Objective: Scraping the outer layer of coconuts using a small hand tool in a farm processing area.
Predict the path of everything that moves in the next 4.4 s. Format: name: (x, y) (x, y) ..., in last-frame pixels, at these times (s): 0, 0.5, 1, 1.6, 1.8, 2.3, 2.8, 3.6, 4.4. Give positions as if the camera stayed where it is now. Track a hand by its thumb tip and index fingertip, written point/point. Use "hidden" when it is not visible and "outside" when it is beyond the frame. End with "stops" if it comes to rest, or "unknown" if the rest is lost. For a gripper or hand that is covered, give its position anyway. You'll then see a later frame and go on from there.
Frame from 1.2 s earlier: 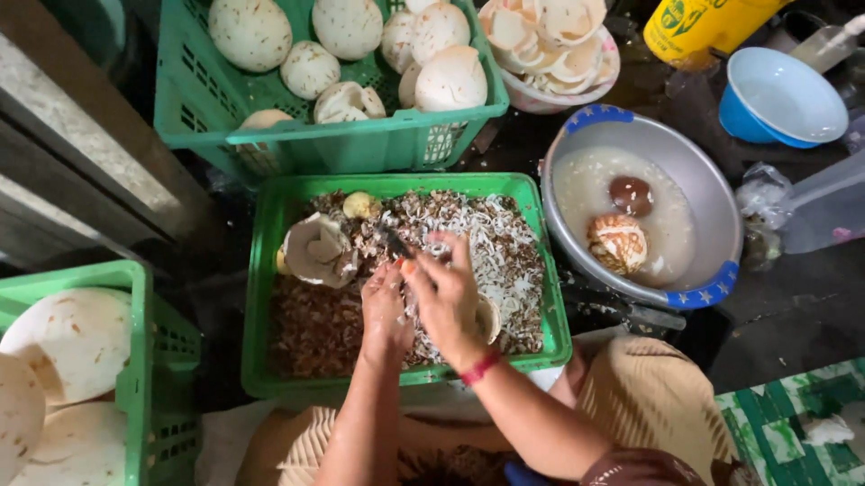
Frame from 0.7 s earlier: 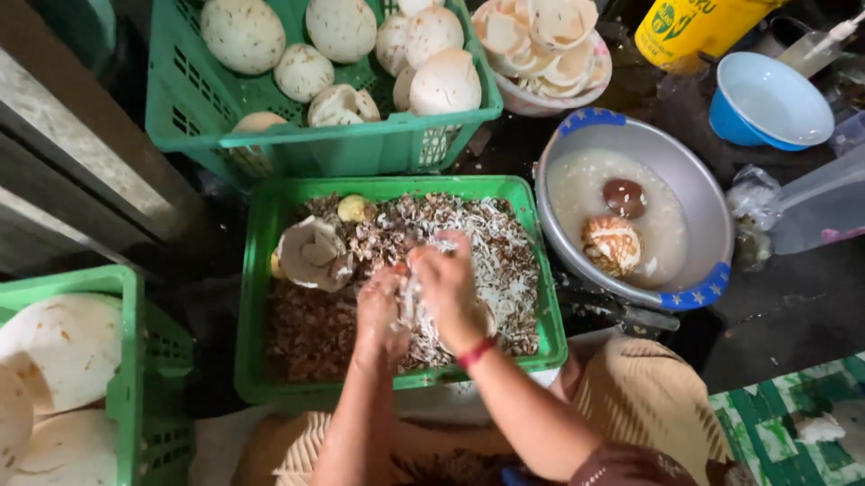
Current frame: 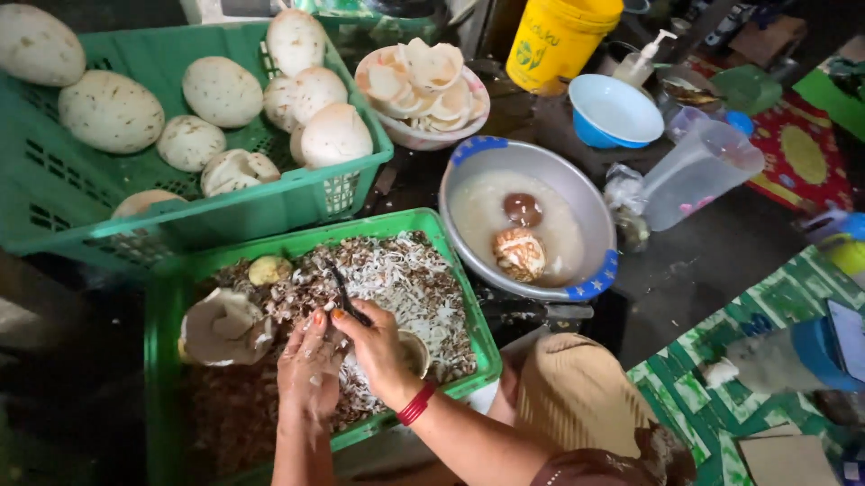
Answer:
small black scraping tool: (346, 298) (347, 292) (338, 299) (308, 291) (285, 329) (281, 338) (321, 283) (324, 291) (289, 356)
left hand: (324, 322)/(319, 309) (314, 320)/(315, 300) (292, 318)/(301, 318) (302, 310)/(317, 330) (304, 312)/(321, 334) (290, 314)/(311, 328) (306, 313)/(317, 329) (304, 319)/(318, 316) (318, 321)/(333, 316)
right hand: (333, 314)/(335, 310) (341, 311)/(335, 297) (338, 314)/(332, 313) (318, 313)/(314, 317) (307, 337)/(299, 325) (303, 339)/(313, 356) (320, 312)/(319, 325) (323, 311)/(307, 316) (309, 343)/(311, 354)

